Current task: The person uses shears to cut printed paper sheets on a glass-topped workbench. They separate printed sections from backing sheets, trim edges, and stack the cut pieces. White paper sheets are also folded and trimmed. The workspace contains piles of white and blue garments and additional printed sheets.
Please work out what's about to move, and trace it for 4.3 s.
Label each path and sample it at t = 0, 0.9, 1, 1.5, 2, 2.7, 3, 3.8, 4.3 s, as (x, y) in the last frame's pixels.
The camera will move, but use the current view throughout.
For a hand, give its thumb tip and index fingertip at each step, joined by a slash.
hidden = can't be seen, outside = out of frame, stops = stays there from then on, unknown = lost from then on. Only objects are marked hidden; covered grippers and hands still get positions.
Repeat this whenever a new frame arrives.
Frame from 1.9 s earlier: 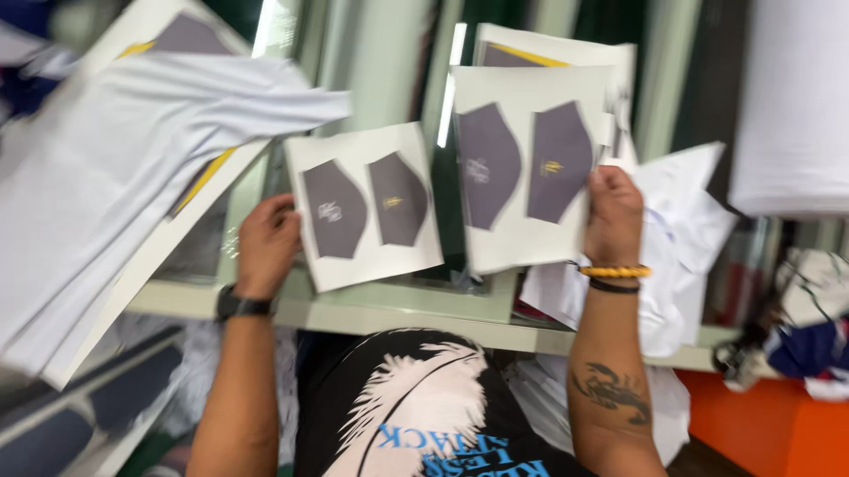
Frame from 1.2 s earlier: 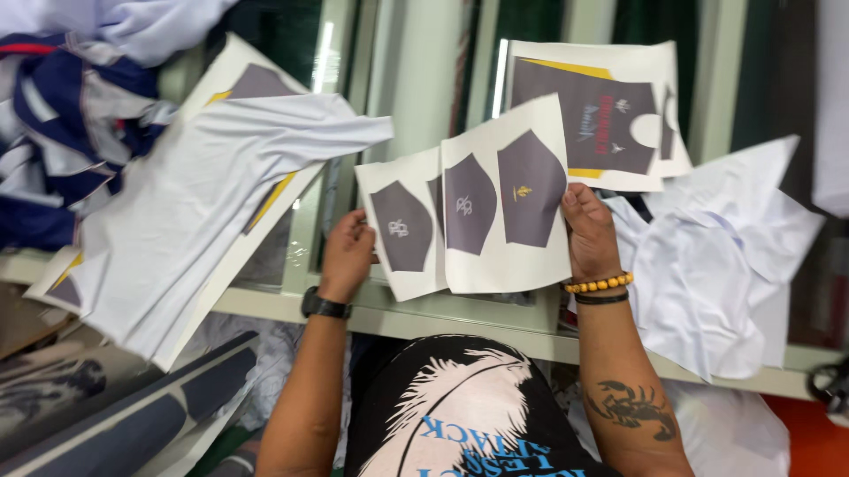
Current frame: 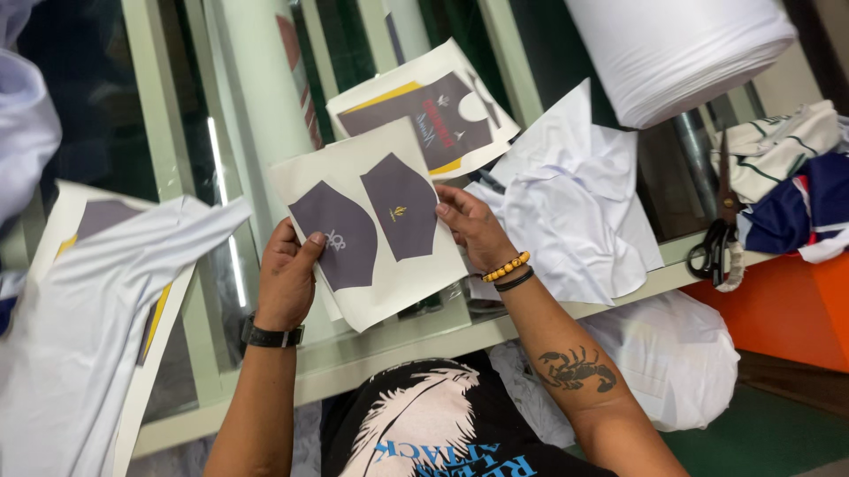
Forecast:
small paper sheet with two grey sleeve prints: (367, 223) (405, 123) stops
white rectangular fabric piece: (80, 331) (80, 331) (80, 331) (80, 331) (50, 369) (367, 312) (655, 219) (562, 213) (562, 213)
paper sheet with grey and yellow jersey print: (157, 325) (157, 325) (157, 325) (157, 325) (157, 325) (57, 365) (134, 351) (135, 328) (153, 295)
left hand: (321, 234)/(320, 217) (380, 174)/(355, 148) (409, 220)/(393, 198) (305, 259)/(294, 249) (96, 349)/(77, 349) (96, 413)/(75, 403) (31, 447)/(15, 455) outside (141, 454)/(144, 444)
right hand: (435, 211)/(429, 192) (567, 244)/(601, 218) (554, 253)/(577, 232) (612, 216)/(626, 209) (421, 235)/(421, 220) (403, 266)/(409, 248) (676, 217)/(703, 203) (228, 216)/(248, 200) (254, 182)/(271, 154)

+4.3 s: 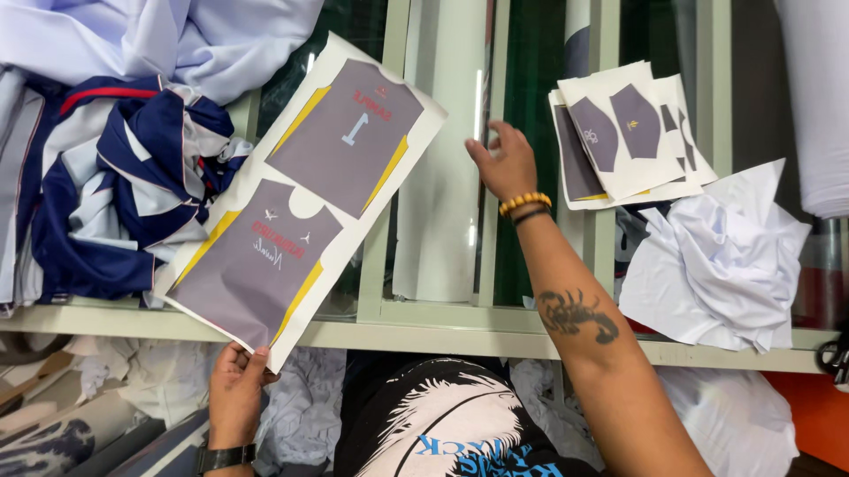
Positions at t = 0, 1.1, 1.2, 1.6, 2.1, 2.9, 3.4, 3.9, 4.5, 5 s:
paper sheet with grey and yellow jersey print: (302, 205) hidden hidden (372, 197) (402, 207) (397, 220) (397, 222) (395, 218) (394, 215) (391, 210)
black-handled shears: hidden outside outside (845, 354) (580, 374) (479, 346) (479, 348) (469, 313) (471, 308) (465, 297)
right hand: (468, 140)/(490, 120) outside (839, 363)/outside (811, 352)/(806, 362) (587, 447)/(569, 435) (476, 388)/(477, 393) (470, 390)/(482, 400) (467, 355)/(472, 368) (467, 347)/(475, 364) (467, 335)/(471, 352)

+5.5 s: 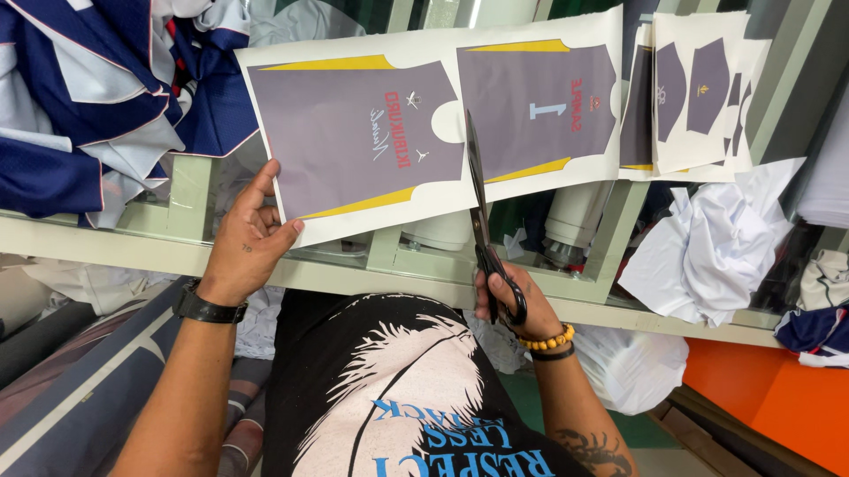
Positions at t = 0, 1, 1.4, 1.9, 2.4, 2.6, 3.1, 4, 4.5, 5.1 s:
paper sheet with grey and yellow jersey print: (427, 126) (426, 131) (427, 138) (427, 137) (426, 136) (426, 136) (423, 138) (425, 135) (424, 136) (414, 140)
black-handled shears: (482, 228) (484, 218) (490, 219) (497, 213) (496, 208) (496, 208) (494, 205) (496, 184) (497, 180) (494, 171)
left hand: (299, 224)/(272, 163) (390, 115)/(394, 84) (425, 71)/(435, 51) (423, 71)/(437, 48) (422, 71)/(437, 46) (423, 71)/(437, 45) (426, 70)/(438, 42) (431, 71)/(433, 36) (408, 39)/(430, 38) (419, 41)/(432, 35)
right hand: (493, 276)/(480, 285) (487, 255)/(483, 271) (504, 258)/(485, 268) (513, 250)/(494, 261) (507, 242)/(495, 255) (504, 242)/(498, 256) (499, 242)/(503, 259) (501, 212)/(505, 232) (502, 211)/(502, 230) (494, 200)/(503, 223)

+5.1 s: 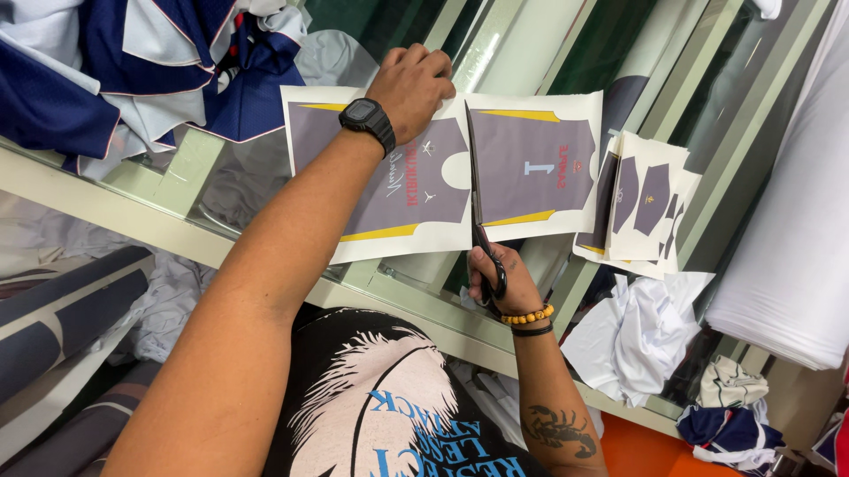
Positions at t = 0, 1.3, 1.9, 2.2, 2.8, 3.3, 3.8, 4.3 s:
paper sheet with grey and yellow jersey print: (411, 179) (359, 184) (364, 167) (362, 175) (474, 184) (549, 136) (540, 143) (488, 162)
paper piece with number 1 jersey print: hidden (584, 149) (584, 149) (584, 149) (584, 149) (584, 149) (651, 118) (593, 142)
black-handled shears: (479, 223) (616, 461) (646, 412) (651, 411) (661, 410) stops
left hand: (439, 99)/(450, 97) (433, 90)/(428, 72) (415, 81)/(415, 59) (409, 93)/(406, 78) (491, 89)/(484, 84) (515, 31)/(490, 41) (517, 56)/(504, 45) (460, 58)/(431, 67)
right hand: (472, 248)/(473, 272) (561, 439)/(553, 448) (623, 388)/(623, 400) unknown

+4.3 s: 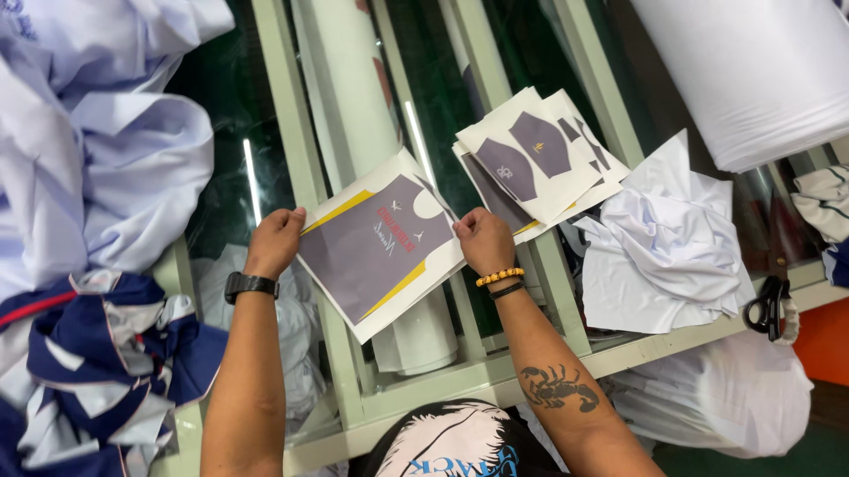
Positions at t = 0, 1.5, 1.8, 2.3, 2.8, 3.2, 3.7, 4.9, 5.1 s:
white rectangular fabric piece: (663, 242) (663, 242) (663, 242) (663, 242) (752, 219) outside (432, 232) (351, 215) (363, 233)
paper sheet with grey and yellow jersey print: (381, 245) (542, 179) (526, 171) (531, 165) stops
left hand: (301, 206)/(298, 224) (446, 151)/(443, 154) (451, 120)/(431, 119) (462, 304)/(458, 293) (738, 230)/(757, 193) (816, 227)/outside (232, 285)/(236, 221) (427, 354)/(427, 340) (417, 360)/(419, 357)
right hand: (456, 225)/(465, 229) (615, 165)/(617, 158) (582, 155)/(595, 147) (698, 271)/(717, 254) outside outside (596, 211)/(603, 196) (464, 307)/(462, 288) (461, 361)/(476, 314)

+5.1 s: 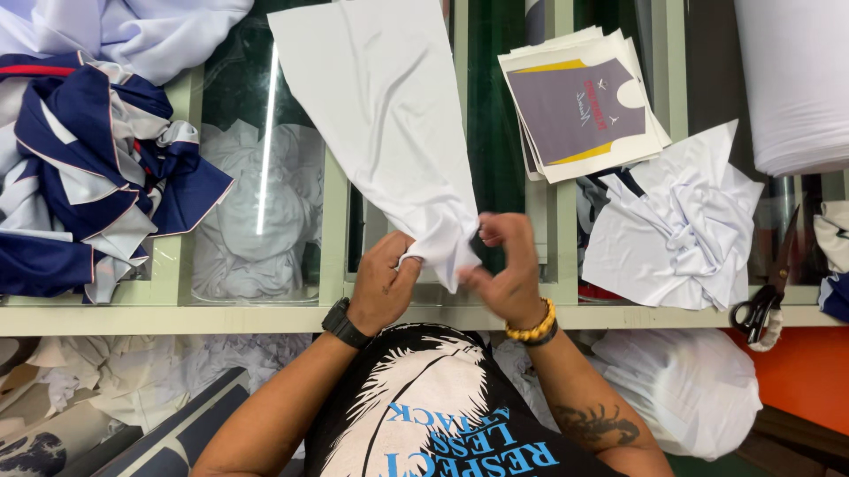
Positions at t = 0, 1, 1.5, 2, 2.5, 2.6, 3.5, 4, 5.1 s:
white rectangular fabric piece: (391, 126) (385, 134) outside (371, 128) (385, 215) (384, 216) (382, 176) (371, 166) (371, 166)
left hand: (414, 256)/(417, 254) outside unknown
right hand: (460, 261)/(488, 220) (514, 6)/outside outside (480, 237)/(475, 229) (541, 299)/(547, 287) (546, 285)/(553, 271) (436, 78)/(441, 74) (451, 134)/(457, 111) (470, 242)/(472, 219)

